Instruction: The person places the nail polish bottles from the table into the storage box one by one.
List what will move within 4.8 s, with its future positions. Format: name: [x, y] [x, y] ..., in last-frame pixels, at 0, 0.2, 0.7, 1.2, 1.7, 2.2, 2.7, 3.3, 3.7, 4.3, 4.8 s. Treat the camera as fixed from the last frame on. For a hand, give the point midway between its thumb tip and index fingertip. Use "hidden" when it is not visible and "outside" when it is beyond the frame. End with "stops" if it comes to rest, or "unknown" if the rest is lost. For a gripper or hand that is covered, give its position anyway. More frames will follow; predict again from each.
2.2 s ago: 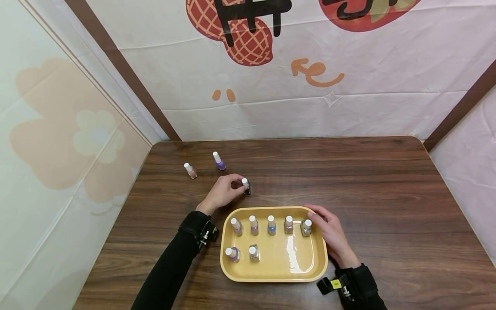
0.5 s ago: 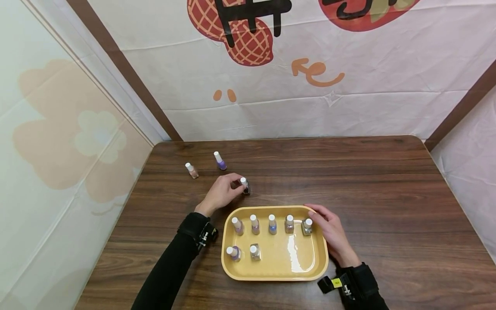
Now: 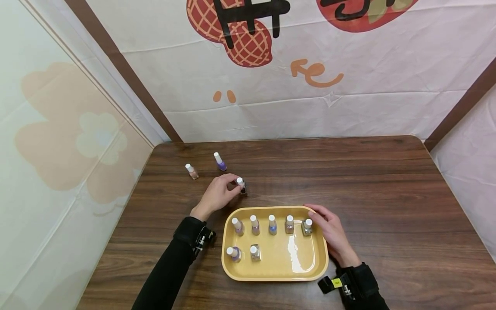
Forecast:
black nail polish bottle: [242, 186] [241, 187] [239, 186] [236, 187] [239, 192] [243, 202] [252, 215] [263, 235] [269, 245] [274, 250] [274, 251]
left hand: [232, 185] [231, 186] [230, 185] [227, 186] [230, 193] [235, 202] [243, 217] [253, 235] [259, 246] [265, 250] [264, 252]

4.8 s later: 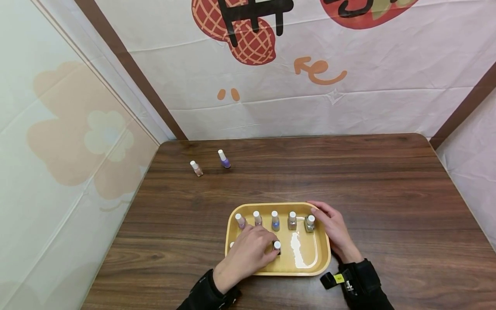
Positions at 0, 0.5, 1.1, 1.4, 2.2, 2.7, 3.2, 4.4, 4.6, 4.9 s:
left hand: [267, 247] [268, 249] [269, 249] [267, 249] [266, 247] [253, 223] [201, 176] [183, 167] stops

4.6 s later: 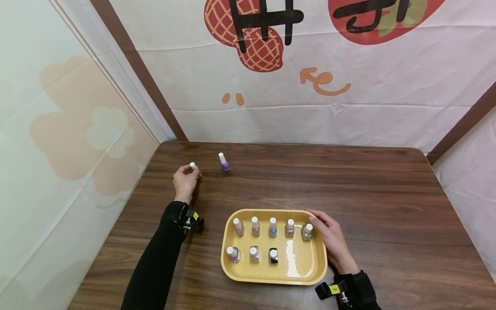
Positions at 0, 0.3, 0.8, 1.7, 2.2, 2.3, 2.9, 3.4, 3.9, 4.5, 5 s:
pink nail polish bottle: [195, 170] [196, 170] [196, 170] [196, 171] [197, 170] [198, 169] [205, 173] [209, 179] [210, 190] [219, 207] [241, 222]
left hand: [185, 168] [185, 168] [186, 168] [185, 170] [187, 168] [189, 168] [195, 171] [198, 177] [200, 188] [209, 205] [234, 220]

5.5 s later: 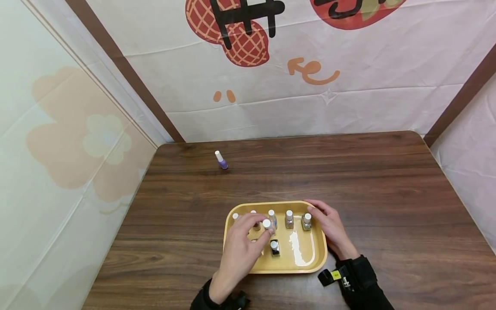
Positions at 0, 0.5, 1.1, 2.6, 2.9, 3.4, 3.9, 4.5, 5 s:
pink nail polish bottle: [268, 226] [287, 232] [293, 236] [294, 241] stops
left hand: [261, 226] [278, 231] [284, 234] [283, 242] [282, 241] [283, 241] [277, 240] [234, 208] [211, 174]

